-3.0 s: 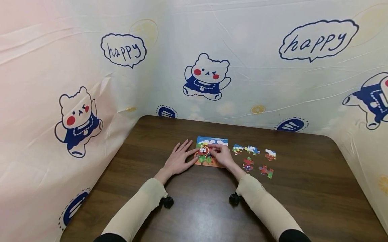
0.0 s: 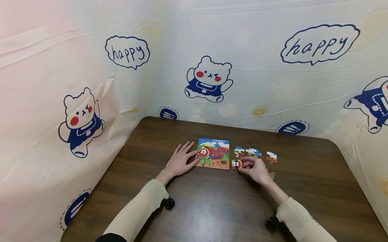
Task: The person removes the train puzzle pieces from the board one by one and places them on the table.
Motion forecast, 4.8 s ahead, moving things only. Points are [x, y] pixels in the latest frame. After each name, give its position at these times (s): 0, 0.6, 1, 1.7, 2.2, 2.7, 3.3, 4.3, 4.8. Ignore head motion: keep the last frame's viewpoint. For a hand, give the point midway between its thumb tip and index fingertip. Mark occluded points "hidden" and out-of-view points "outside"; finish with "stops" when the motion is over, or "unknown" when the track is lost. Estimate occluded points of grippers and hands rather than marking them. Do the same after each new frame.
right hand: [234, 164] [234, 166] [234, 166] [214, 159] stops

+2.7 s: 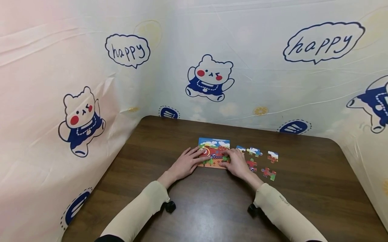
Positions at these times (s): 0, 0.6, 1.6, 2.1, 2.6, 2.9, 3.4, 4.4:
orange corner puzzle piece with cactus and rock: [224, 162] [224, 162] [225, 162] [225, 161] [226, 161] [227, 161] [230, 162] [257, 181]
right hand: [215, 159] [215, 158] [215, 160] [216, 159] [216, 159] [218, 160] [225, 163] [252, 180]

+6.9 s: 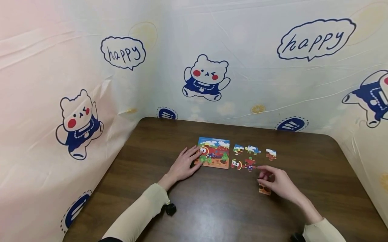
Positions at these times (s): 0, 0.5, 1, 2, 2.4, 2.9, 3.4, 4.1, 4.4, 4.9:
orange edge puzzle piece with green plant: [212, 162] [212, 162] [212, 162] [212, 162] [212, 162] [211, 161] [211, 160] [213, 157] [220, 158] [230, 166]
right hand: [251, 175] [221, 160] [210, 158] [207, 162] [208, 162] [208, 163] [208, 161] [212, 155] [216, 157] [228, 166]

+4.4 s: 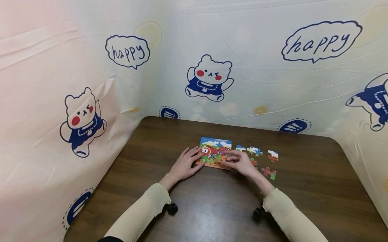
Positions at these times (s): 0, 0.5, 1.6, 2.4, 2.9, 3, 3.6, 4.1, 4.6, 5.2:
orange edge puzzle piece with green plant: [222, 159] [232, 166] [250, 181] stops
right hand: [218, 158] [230, 166] [247, 181] [248, 181] [248, 182] [248, 182] [240, 171] [223, 159] [207, 156] [204, 160]

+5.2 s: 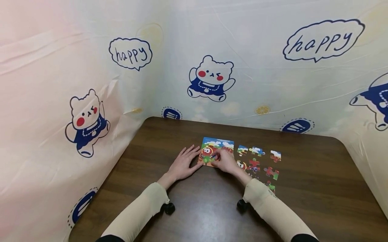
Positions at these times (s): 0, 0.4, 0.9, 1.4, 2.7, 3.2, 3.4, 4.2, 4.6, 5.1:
corner puzzle piece with green bush: [206, 161] [205, 160] [205, 161] [205, 162] [207, 162] [208, 159] [211, 159] [227, 174] [232, 179] [236, 181]
right hand: [206, 160] [206, 158] [205, 159] [204, 160] [204, 163] [207, 160] [210, 160] [224, 173] [229, 180] [233, 182]

